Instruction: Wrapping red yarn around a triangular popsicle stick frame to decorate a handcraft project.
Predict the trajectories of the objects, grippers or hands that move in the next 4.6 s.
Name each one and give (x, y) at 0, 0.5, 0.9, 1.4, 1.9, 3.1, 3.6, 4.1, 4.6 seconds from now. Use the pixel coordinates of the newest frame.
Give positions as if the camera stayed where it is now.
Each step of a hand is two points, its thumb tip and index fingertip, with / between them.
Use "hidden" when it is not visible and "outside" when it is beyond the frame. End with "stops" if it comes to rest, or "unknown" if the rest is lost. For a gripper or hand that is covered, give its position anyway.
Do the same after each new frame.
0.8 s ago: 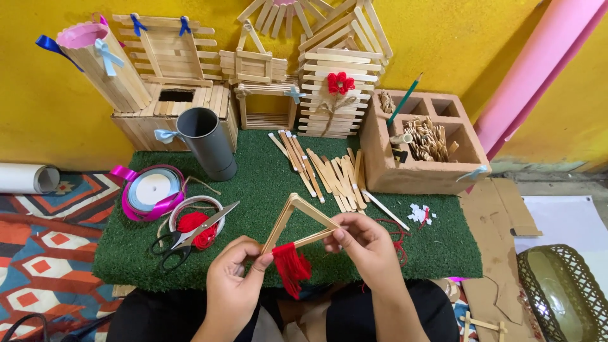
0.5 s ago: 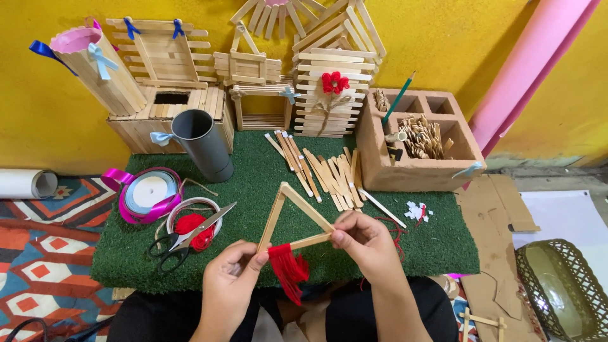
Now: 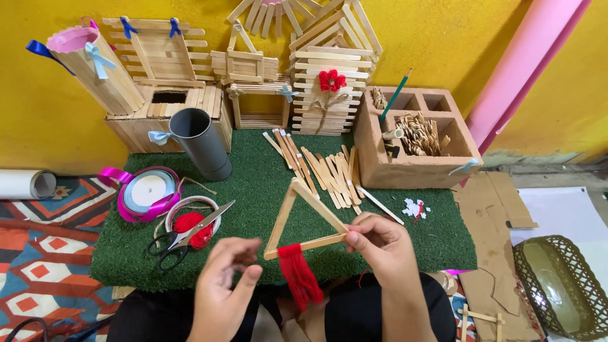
triangular popsicle stick frame with red yarn fringe: (298, 240) (280, 237) (274, 227) (277, 227) (281, 226) (287, 228) stops
red yarn strand: (384, 234) (384, 234) (384, 234) (392, 233) (427, 231) (417, 220) (441, 205) (324, 209) (317, 217)
left hand: (257, 266)/(260, 242) (255, 254)/(258, 249) (248, 245)/(247, 229) (256, 243)/(253, 233) (260, 240)/(256, 228) (357, 253)/(358, 242) (327, 242)/(325, 249) (282, 194)/(293, 194) (277, 183)/(289, 185)
right hand: (346, 237)/(347, 237) (379, 210)/(370, 202) (396, 226)/(396, 232) (387, 228)/(396, 238) (388, 212)/(388, 208) (360, 233)/(358, 235) (407, 213)/(399, 214) (319, 237)/(310, 229) (308, 249)/(305, 254)

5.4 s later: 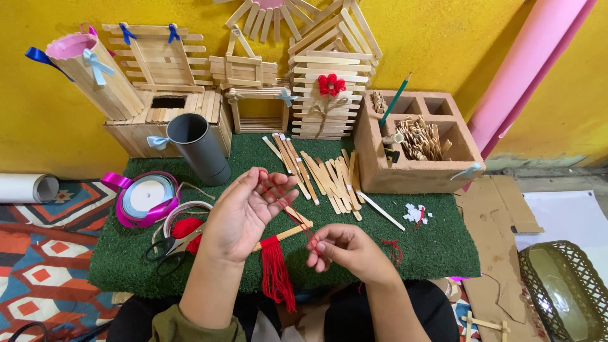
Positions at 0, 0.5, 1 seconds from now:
right hand: (315, 246)/(310, 250) (316, 238)/(311, 237) (308, 242)/(307, 241)

